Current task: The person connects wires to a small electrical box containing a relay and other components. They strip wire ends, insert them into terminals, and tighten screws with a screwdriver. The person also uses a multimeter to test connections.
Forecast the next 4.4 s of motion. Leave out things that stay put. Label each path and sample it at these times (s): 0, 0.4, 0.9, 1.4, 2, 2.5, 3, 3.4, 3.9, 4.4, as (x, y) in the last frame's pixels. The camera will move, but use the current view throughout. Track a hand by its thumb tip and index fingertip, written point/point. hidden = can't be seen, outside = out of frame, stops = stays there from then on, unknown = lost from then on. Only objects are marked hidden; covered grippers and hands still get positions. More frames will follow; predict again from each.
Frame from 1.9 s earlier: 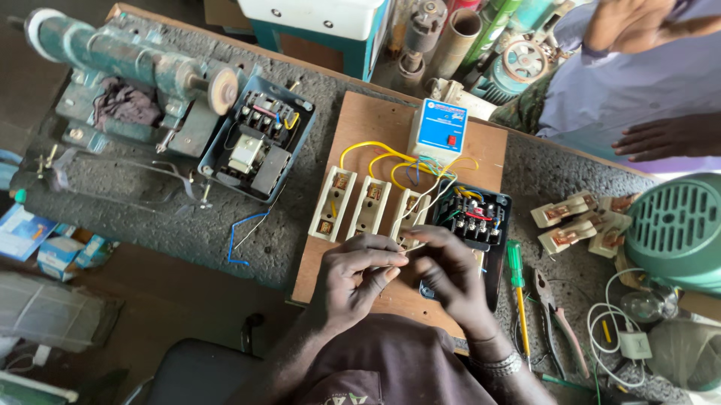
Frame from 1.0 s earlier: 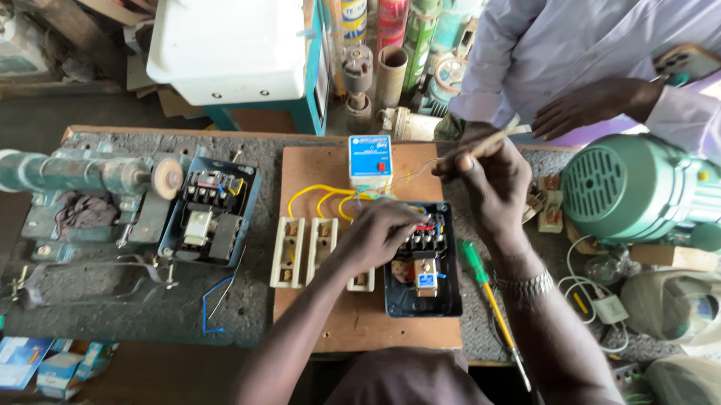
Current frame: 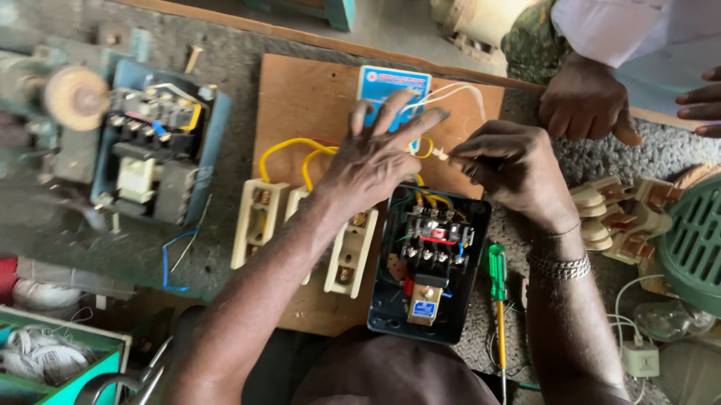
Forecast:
pair of thin white wires: (464, 90) (481, 87) (490, 99) (491, 94) (488, 95) (486, 81) (486, 80) (485, 82) (484, 83) (482, 89)
left hand: (401, 168)/(392, 181) (414, 166)/(400, 177) (422, 175)/(407, 184) (429, 179)/(398, 192) (420, 175)/(400, 187) (422, 170)/(405, 175) (428, 161)/(428, 155) (428, 161)/(413, 169) (424, 161)/(410, 167) (424, 154)/(414, 157)
right hand: (461, 166)/(453, 154) (462, 175)/(454, 168) (455, 187)/(446, 176) (448, 179)/(446, 166) (443, 179)/(440, 166) (434, 178)/(431, 161) (434, 187)/(430, 169) (429, 176)/(426, 158) (427, 177)/(424, 160) (421, 178)/(424, 159)

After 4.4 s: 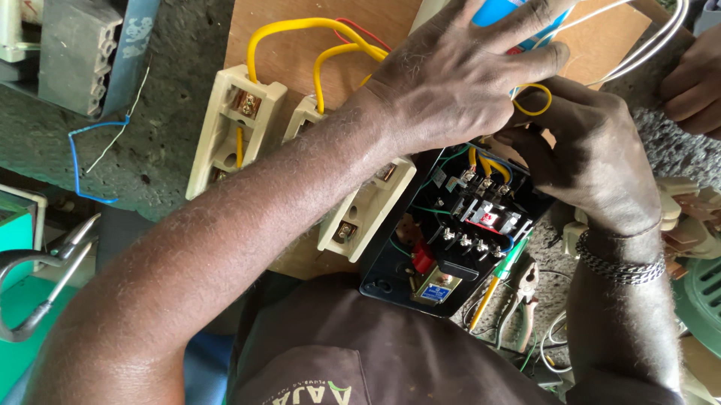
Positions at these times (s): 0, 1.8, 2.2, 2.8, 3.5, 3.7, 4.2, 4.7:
pair of thin white wires: (674, 25) (626, 59) (624, 39) (626, 22) (652, 31) (637, 45) (657, 58) (655, 74)
right hand: (489, 136)/(508, 112) (482, 128)/(488, 106) (486, 113)/(496, 102) (485, 106)/(485, 92) (550, 110)/(555, 96) (546, 122)/(550, 107) (540, 134)/(547, 123) (540, 150)/(544, 139)

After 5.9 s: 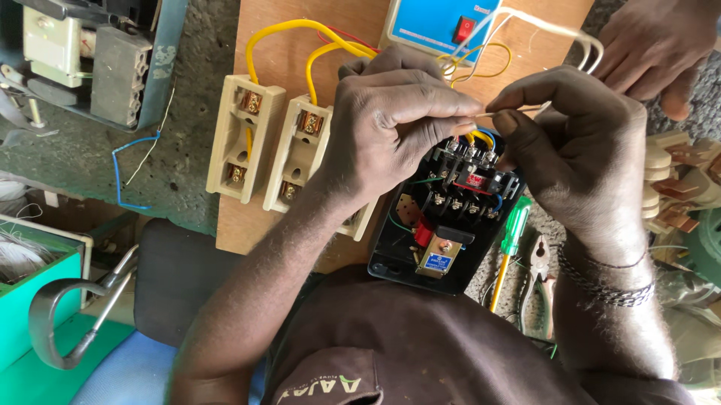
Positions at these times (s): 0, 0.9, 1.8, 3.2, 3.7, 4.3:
pair of thin white wires: (580, 38) (518, 41) outside outside outside (534, 18)
left hand: (474, 126)/(473, 109) (487, 99)/(477, 95) (470, 42)/(503, 32) (506, 39)/outside (500, 29)/outside (442, 131)/(428, 144)
right hand: (501, 111)/(503, 103) (484, 108)/(487, 100) (492, 103)/(490, 90) (474, 129)/(469, 114) (492, 126)/(478, 114) (476, 120)/(471, 107)

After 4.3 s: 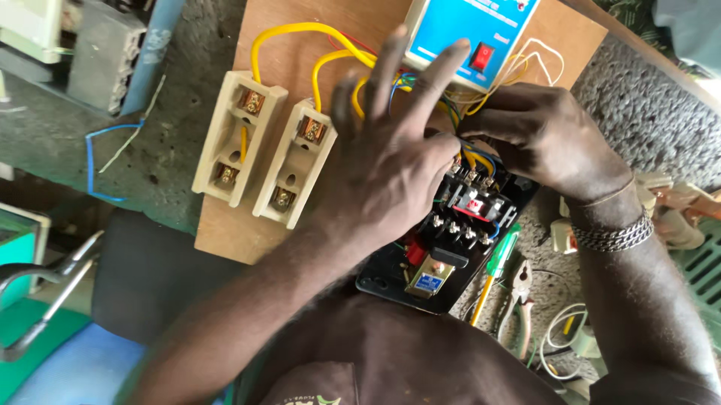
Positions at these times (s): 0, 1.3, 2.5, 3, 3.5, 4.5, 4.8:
pair of thin white wires: (546, 53) (546, 72) hidden (515, 139) (465, 235) (568, 205) (452, 159)
left hand: (445, 153)/(429, 164) (449, 127)/(495, 115) (484, 141)/(552, 128) (468, 145)/(473, 140) (433, 290)/(416, 278) (481, 33)/outside (583, 288)/(632, 249)
right hand: (476, 143)/(473, 130) (463, 131)/(472, 110) unknown

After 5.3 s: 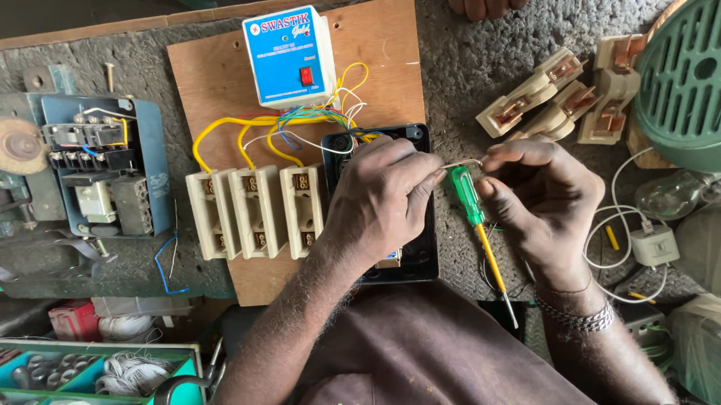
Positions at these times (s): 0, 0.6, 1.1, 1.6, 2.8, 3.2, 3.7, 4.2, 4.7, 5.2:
green-handled screwdriver with yellow shaft: (480, 231) (480, 231) (480, 231) (500, 245) (590, 261) (594, 249) (545, 392) (474, 366) (468, 367) (465, 368)
pair of thin white wires: (327, 147) (319, 147) (316, 151) (324, 154) (338, 186) (337, 143) (334, 141) (326, 147) stops
left hand: (435, 173)/(430, 173) (429, 182)/(423, 176) (385, 191)/(374, 186) (411, 268)/(403, 237) (397, 261)/(402, 255) (384, 182)/(403, 185) (380, 171)/(403, 180) (391, 172)/(404, 179) stops
right hand: (481, 182)/(494, 158) (471, 178)/(477, 175) (456, 191)/(472, 163) (495, 202)/(505, 154) (600, 256)/outside (601, 264)/outside outside (467, 391)/(476, 386) (456, 390)/(472, 392) (449, 396)/(463, 393)

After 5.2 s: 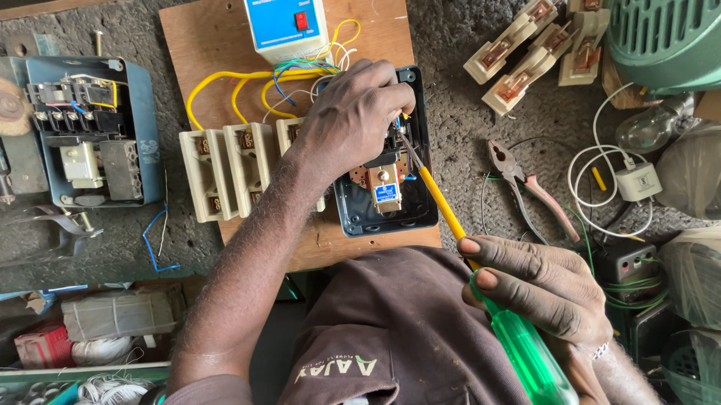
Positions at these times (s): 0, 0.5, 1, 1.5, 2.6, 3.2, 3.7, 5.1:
green-handled screwdriver with yellow shaft: (477, 270) (446, 265) (428, 264) (449, 271) (463, 271) (466, 268) (460, 265) (445, 264)
left hand: (393, 108)/(400, 112) (394, 108)/(401, 111) (394, 105)/(396, 109) (396, 102)/(384, 119) (409, 108)/(431, 104) (399, 110)/(425, 110) (388, 117)/(424, 110) (391, 115)/(427, 103)
right hand: (463, 297)/(480, 270) (426, 379)/(450, 373) (432, 357)/(440, 355) (460, 358)/(482, 348) (475, 352)/(500, 342) (514, 354)/(523, 345) (497, 343)/(510, 335) (459, 346)/(455, 329)

